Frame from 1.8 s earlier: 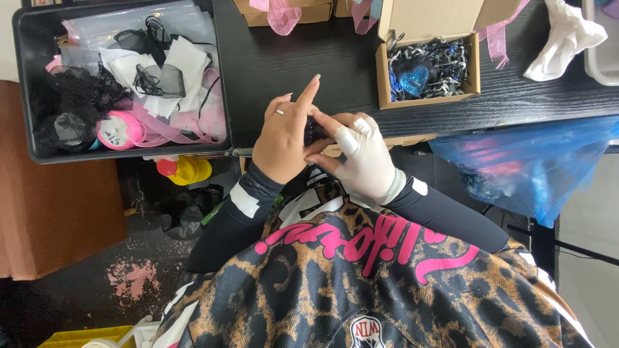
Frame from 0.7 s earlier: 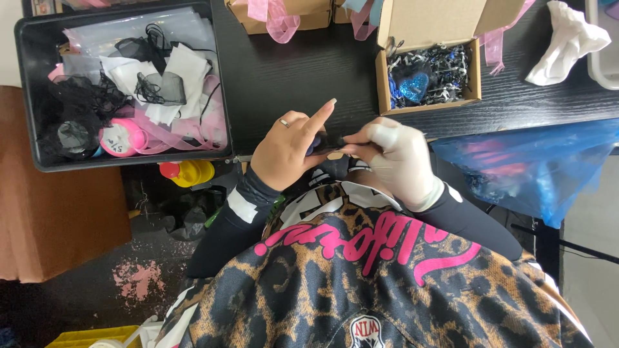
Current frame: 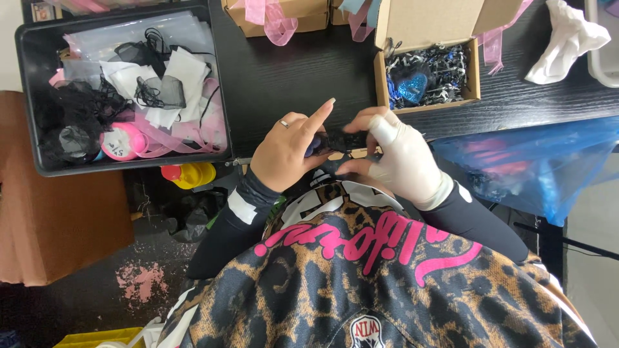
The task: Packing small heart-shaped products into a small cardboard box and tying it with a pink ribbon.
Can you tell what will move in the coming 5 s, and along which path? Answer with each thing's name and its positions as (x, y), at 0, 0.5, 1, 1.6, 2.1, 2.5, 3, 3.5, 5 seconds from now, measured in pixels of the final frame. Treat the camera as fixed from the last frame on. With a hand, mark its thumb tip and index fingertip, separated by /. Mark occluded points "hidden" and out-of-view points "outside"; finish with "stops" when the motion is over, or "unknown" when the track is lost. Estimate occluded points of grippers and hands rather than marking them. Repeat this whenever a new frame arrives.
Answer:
purple heart in black mesh pouch: (327, 143) (325, 142) (325, 142) (324, 142) (326, 143) (327, 144) (324, 149) (325, 162) (340, 145)
left hand: (331, 157)/(329, 101) (327, 156)/(334, 100) (331, 156)/(331, 99) (330, 154)/(334, 99) (336, 156)/(333, 100) (335, 155)/(335, 102) (324, 158)/(331, 110) (335, 170)/(336, 147) (367, 181)/(330, 127)
right hand: (340, 174)/(349, 130) (340, 158)/(347, 139) (363, 163)/(373, 138) (346, 155)/(353, 137) (358, 159)/(358, 137) (361, 151)/(361, 141) (380, 152)/(392, 146) (401, 144)/(404, 134) (348, 161)/(351, 139)

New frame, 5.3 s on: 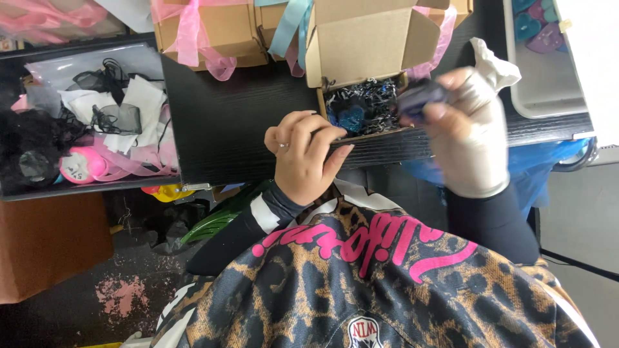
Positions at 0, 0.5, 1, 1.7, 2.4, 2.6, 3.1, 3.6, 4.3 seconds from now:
purple heart in black mesh pouch: (421, 100) (377, 114) (362, 113) (356, 114) stops
small cardboard box: (363, 102) (353, 112) (344, 113) stops
left hand: (351, 154)/(332, 126) (314, 151)/(322, 150) (312, 152)/(315, 153) stops
right hand: (428, 113)/(436, 92) (380, 120)/(368, 94) (360, 121)/(362, 92) (354, 137)/(355, 94) (364, 145)/(367, 92) (380, 148)/(403, 105) (368, 147)/(369, 139) (366, 157)/(371, 137) (354, 166)/(352, 134)

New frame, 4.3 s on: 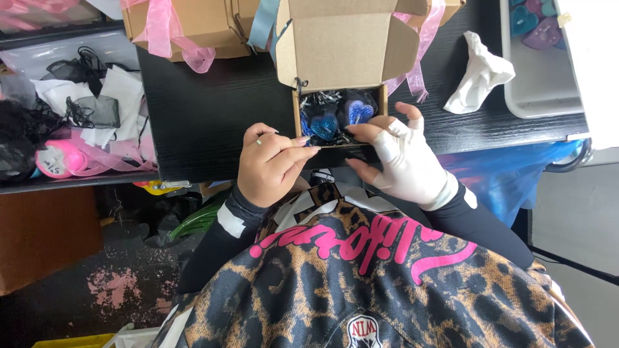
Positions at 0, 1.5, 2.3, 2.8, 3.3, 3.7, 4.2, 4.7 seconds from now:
purple heart in black mesh pouch: (359, 110) (359, 110) (359, 110) (359, 110) (353, 129) (352, 137) hidden hidden
small cardboard box: (340, 111) (344, 112) (342, 110) (345, 116) (335, 132) (334, 140) (337, 148) (333, 130)
left hand: (310, 153)/(311, 151) (310, 160)/(316, 152) (310, 160)/(316, 152) (326, 165)/(269, 86) (321, 173)/(284, 93) (314, 166)/(287, 98) (324, 184)/(306, 124) (322, 161)/(277, 106)
right hand: (353, 165)/(352, 133) (325, 174)/(333, 122) (318, 184)/(328, 116) (393, 123)/(450, 59) (360, 177)/(381, 89) (347, 180)/(367, 107) (344, 174)/(362, 124) (348, 154)/(416, 91)

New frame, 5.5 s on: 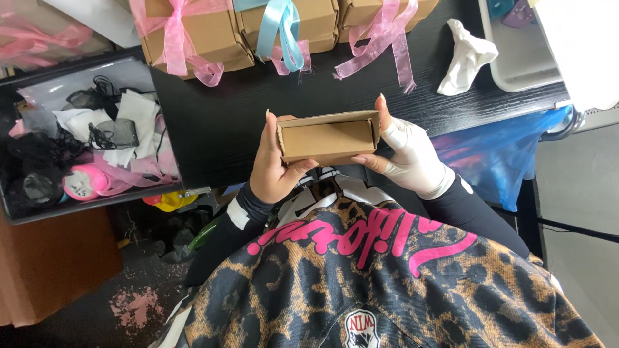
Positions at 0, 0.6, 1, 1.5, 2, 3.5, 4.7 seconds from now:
small cardboard box: (328, 138) (323, 138) (322, 144) (332, 127) (330, 107) (361, 114) (361, 114)
left hand: (315, 163)/(267, 113) (310, 160)/(266, 110) (309, 164)/(294, 153) (323, 159)/(300, 102) (323, 146)/(312, 84) (412, 175)/(408, 159) (405, 169)/(406, 149)
right hand: (356, 163)/(377, 94) (350, 162)/(373, 97) (351, 157)/(358, 139) (372, 143)/(374, 139) (469, 151)/(497, 146) (445, 162)/(442, 161) (440, 162)/(447, 166)

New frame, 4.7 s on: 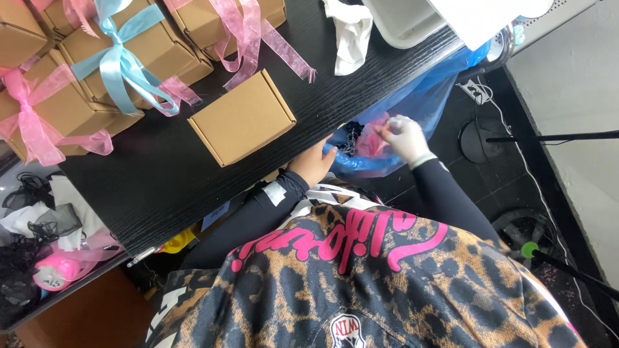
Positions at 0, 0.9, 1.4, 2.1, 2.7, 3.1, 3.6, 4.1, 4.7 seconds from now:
small cardboard box: (242, 118) (242, 118) (242, 118) (242, 118) (243, 125) (209, 162) (230, 186) (227, 169) (218, 162)
sheer pink ribbon: (375, 136) (313, 172) (238, 176) (226, 220) (249, 198) (270, 211) (268, 185) (266, 158) (271, 171)
left hand: (336, 150)/(332, 129) (313, 188)/(323, 186) (157, 220)/(168, 211) (129, 255)/(123, 236) (202, 203)/(210, 196) (221, 204)/(234, 182) (197, 209)/(206, 174) (209, 183)/(209, 155) (209, 170)/(156, 140)
right hand: (377, 130)/(385, 131) (314, 173)/(328, 183) (332, 119)/(345, 131) (329, 141)/(331, 137) (262, 164)/(230, 109) (231, 205)/(202, 148) (226, 170)/(213, 144) (229, 134)/(208, 102) (231, 166)/(212, 125)

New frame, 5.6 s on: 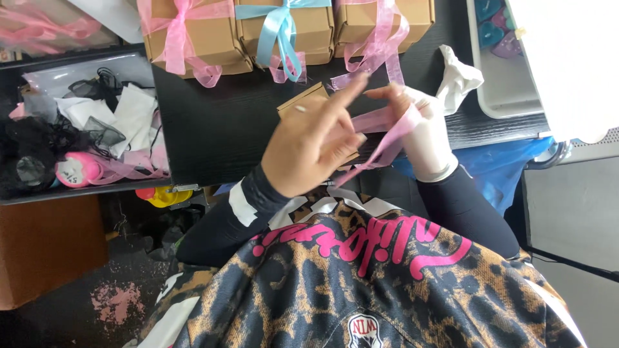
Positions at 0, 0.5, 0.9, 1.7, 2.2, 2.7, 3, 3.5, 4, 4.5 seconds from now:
small cardboard box: (309, 108) (317, 144) (318, 147) (324, 147) (328, 144) (336, 131) (349, 139) (357, 140) (366, 144) (368, 142)
sheer pink ribbon: (389, 121) (393, 114) (394, 122) (394, 141) (399, 141) (369, 115) (357, 134) (350, 154) (360, 141) (367, 146)
left hand: (369, 157)/(366, 79) (330, 189)/(347, 115) (331, 193)/(351, 128) (340, 192)/(355, 131) (346, 188)/(357, 125) (355, 135)/(345, 95) (356, 138)/(350, 98) (357, 139)/(344, 93) (343, 145)/(344, 107) (337, 147)/(350, 115)
right hand: (391, 90)/(368, 96) (418, 73)/(392, 90) (418, 88)/(403, 94) (438, 131)/(442, 116) (443, 128)/(446, 143) (315, 194)/(339, 189) (335, 229)/(342, 220) (354, 115)/(355, 87) (377, 118)/(379, 112) (383, 160)/(401, 158)

